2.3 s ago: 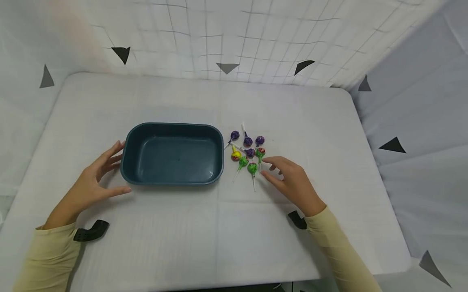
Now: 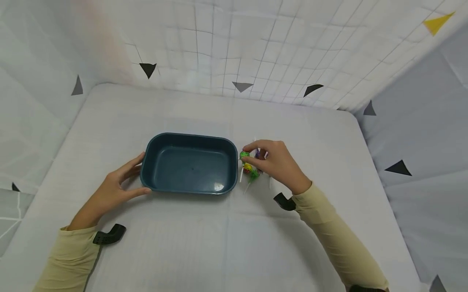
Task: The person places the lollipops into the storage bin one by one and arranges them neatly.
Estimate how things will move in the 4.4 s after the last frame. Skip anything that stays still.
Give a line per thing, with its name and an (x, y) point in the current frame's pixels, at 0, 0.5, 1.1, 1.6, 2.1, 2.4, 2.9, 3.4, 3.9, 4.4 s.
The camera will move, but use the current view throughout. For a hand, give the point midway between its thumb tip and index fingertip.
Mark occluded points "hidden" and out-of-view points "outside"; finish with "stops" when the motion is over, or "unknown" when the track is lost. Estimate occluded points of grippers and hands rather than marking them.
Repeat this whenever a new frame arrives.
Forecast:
green lollipop: (244, 158) (230, 154) (216, 151) (203, 149) (189, 148) (182, 149) (170, 151) (162, 156) (159, 158) (158, 159)
right hand: (247, 157) (234, 153) (219, 151) (207, 149) (192, 147) (185, 147) (173, 150) (165, 153) (162, 155) (161, 156)

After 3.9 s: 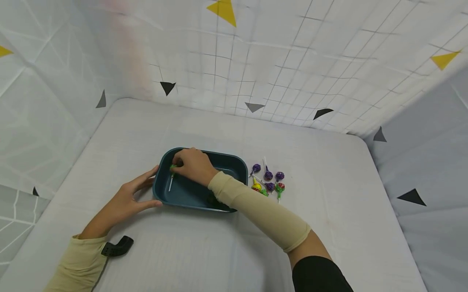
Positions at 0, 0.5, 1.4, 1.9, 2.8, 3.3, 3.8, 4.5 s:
right hand: (175, 167) (175, 168) (175, 167) (183, 160) (214, 155) (230, 158) (244, 163) (259, 168)

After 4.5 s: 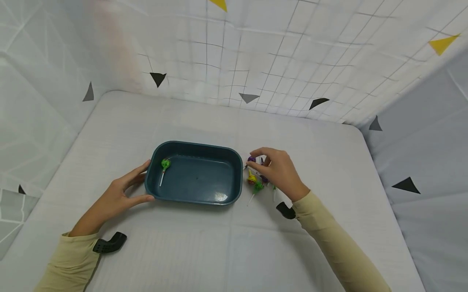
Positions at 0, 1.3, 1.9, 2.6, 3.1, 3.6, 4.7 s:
green and red lollipop: hidden (275, 179) (275, 180) (275, 180) (272, 175) (265, 171) (245, 164)
right hand: (254, 161) (279, 178) (279, 179) (279, 177) (275, 174) (268, 170) (249, 163)

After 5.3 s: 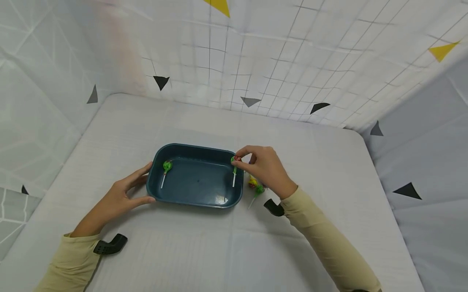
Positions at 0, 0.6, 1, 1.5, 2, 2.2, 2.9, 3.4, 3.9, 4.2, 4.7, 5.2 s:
green and red lollipop: (235, 163) (224, 162) (215, 161) (207, 160) (201, 160) (197, 160) (187, 164) (182, 168) (177, 168) stops
right hand: (239, 163) (227, 161) (218, 160) (209, 159) (204, 158) (199, 158) (189, 163) (185, 166) (179, 166) stops

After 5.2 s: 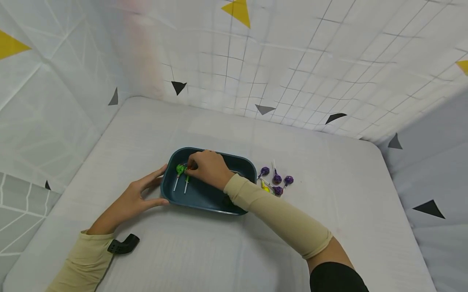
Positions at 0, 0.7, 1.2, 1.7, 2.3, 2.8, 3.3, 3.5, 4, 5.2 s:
right hand: (191, 170) (192, 169) (203, 163) (219, 161) (239, 165) (254, 171) (268, 178) (273, 185) (276, 198) (275, 198)

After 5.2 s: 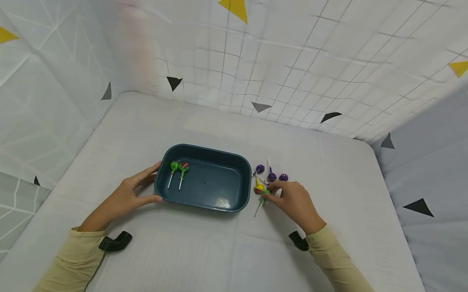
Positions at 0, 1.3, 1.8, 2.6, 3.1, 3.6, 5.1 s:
green lollipop: (265, 195) (264, 178) (258, 174) (248, 170) (241, 168) (233, 167) (203, 170)
right hand: (270, 196) (269, 178) (262, 174) (251, 170) (245, 168) (236, 167) (205, 170)

